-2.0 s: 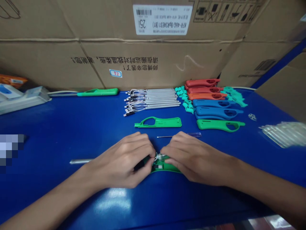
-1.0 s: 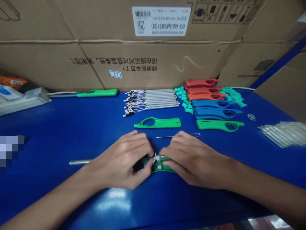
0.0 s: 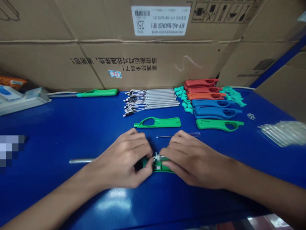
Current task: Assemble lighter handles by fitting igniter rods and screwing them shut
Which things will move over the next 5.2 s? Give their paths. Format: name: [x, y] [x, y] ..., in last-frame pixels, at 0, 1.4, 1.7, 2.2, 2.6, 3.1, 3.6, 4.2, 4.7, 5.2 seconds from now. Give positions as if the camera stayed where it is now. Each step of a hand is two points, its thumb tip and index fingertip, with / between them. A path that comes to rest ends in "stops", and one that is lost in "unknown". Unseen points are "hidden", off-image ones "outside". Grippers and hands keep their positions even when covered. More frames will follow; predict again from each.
green lighter body with metal igniter rod: [155, 164] [154, 160] [154, 160] [154, 160] [154, 160] [154, 160] [156, 161] [157, 159] stops
clear fuel tank with white valve: [163, 158] [163, 158] [163, 157] [163, 158] [164, 157] [164, 157] [163, 156] [163, 154] [164, 153] [165, 152]
left hand: [153, 157]/[152, 161] [152, 165]/[150, 158] [153, 165]/[150, 158] [153, 165]/[150, 158] [153, 165]/[150, 158] [154, 165]/[151, 157] [156, 164]/[158, 163] [156, 163]/[161, 161] stops
right hand: [164, 161]/[169, 166] [171, 161]/[166, 162] [172, 161]/[168, 163] [172, 161]/[168, 163] [174, 161]/[170, 164] [176, 163]/[173, 166] [175, 162]/[171, 165] [176, 157]/[169, 162] [172, 155]/[168, 160] [172, 156]/[167, 159]

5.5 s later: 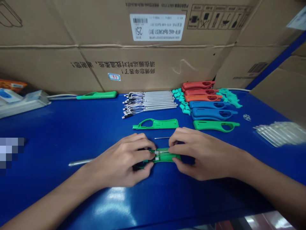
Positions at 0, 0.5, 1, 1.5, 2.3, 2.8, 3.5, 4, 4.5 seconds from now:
left hand: [154, 162]/[157, 162] [154, 159]/[159, 158] [144, 163]/[143, 151] [142, 159]/[142, 152] [142, 159]/[143, 151] [143, 160]/[143, 154] [142, 161]/[145, 152] [144, 160]/[140, 151] [144, 159]/[140, 154]
right hand: [176, 158]/[175, 161] [172, 158]/[173, 157] [170, 158]/[170, 155] stops

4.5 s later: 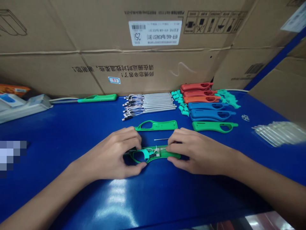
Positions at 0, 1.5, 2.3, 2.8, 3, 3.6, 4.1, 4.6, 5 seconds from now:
green lighter body with metal igniter rod: [154, 153] [155, 153] [155, 153] [156, 154] [156, 154] [157, 153] [157, 152] [159, 151] [160, 148]
clear fuel tank with white valve: [165, 149] [165, 149] [165, 149] [166, 150] [166, 150] [167, 150] [172, 150] [173, 147] [174, 145]
left hand: [144, 161]/[140, 155] [145, 160]/[143, 151] [147, 161]/[145, 152] [142, 161]/[146, 149] [125, 155]/[129, 148] [127, 152]/[125, 157] [129, 151]/[127, 154] [131, 149]/[135, 150] [133, 145]/[135, 146]
right hand: [169, 158]/[171, 157] [169, 157]/[171, 158] [170, 157]/[168, 155] [171, 157]/[169, 156] [171, 158]/[170, 157] [171, 157]/[173, 157] [172, 137]/[167, 135] [174, 131]/[171, 133] [175, 126]/[174, 131]

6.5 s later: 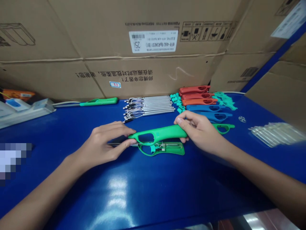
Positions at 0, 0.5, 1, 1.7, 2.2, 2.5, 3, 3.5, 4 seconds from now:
green handle cover half: [160, 134] [159, 140] [159, 146] stops
left hand: [134, 142]/[137, 135] [134, 139]/[138, 134] [136, 144]/[139, 143] [137, 145]/[140, 144] [137, 146]/[140, 145] [138, 146]/[140, 145] [137, 146]/[137, 147] [138, 146]/[138, 150] [142, 147]/[144, 147]
right hand: [174, 119]/[176, 125] [173, 147]/[170, 138] [175, 152]/[171, 146] [175, 153]/[171, 147] [176, 153]/[172, 147] [175, 154]/[172, 148] [175, 155]/[173, 149] [175, 155]/[174, 150] [173, 155]/[169, 145]

